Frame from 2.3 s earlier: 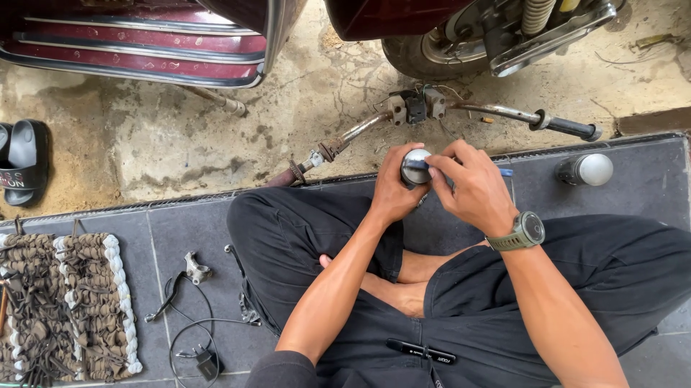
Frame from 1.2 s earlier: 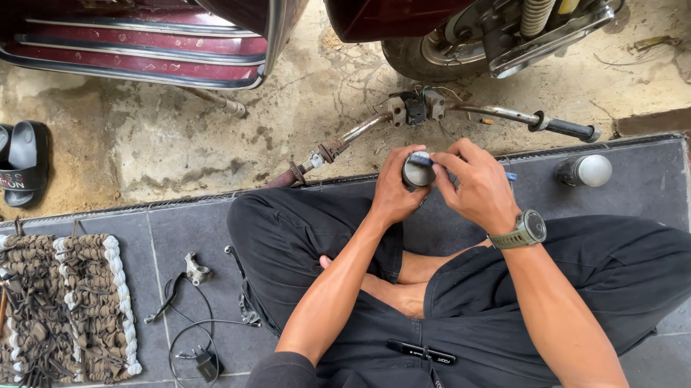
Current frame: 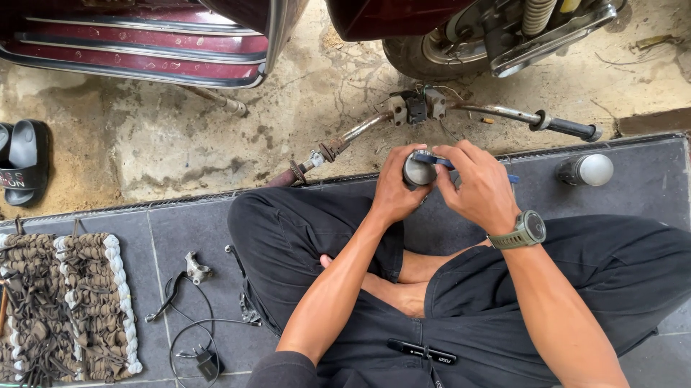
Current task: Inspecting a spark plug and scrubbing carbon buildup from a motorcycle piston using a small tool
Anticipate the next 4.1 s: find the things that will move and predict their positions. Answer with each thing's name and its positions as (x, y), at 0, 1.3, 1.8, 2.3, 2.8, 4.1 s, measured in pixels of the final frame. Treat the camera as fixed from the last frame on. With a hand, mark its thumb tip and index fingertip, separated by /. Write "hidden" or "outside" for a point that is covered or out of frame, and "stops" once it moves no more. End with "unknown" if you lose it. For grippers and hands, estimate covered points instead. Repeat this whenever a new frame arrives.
right hand: (438, 163)/(434, 154) (431, 167)/(432, 169) (434, 161)/(435, 162) (439, 158)/(436, 159) (433, 165)/(433, 168) (440, 163)/(439, 163)

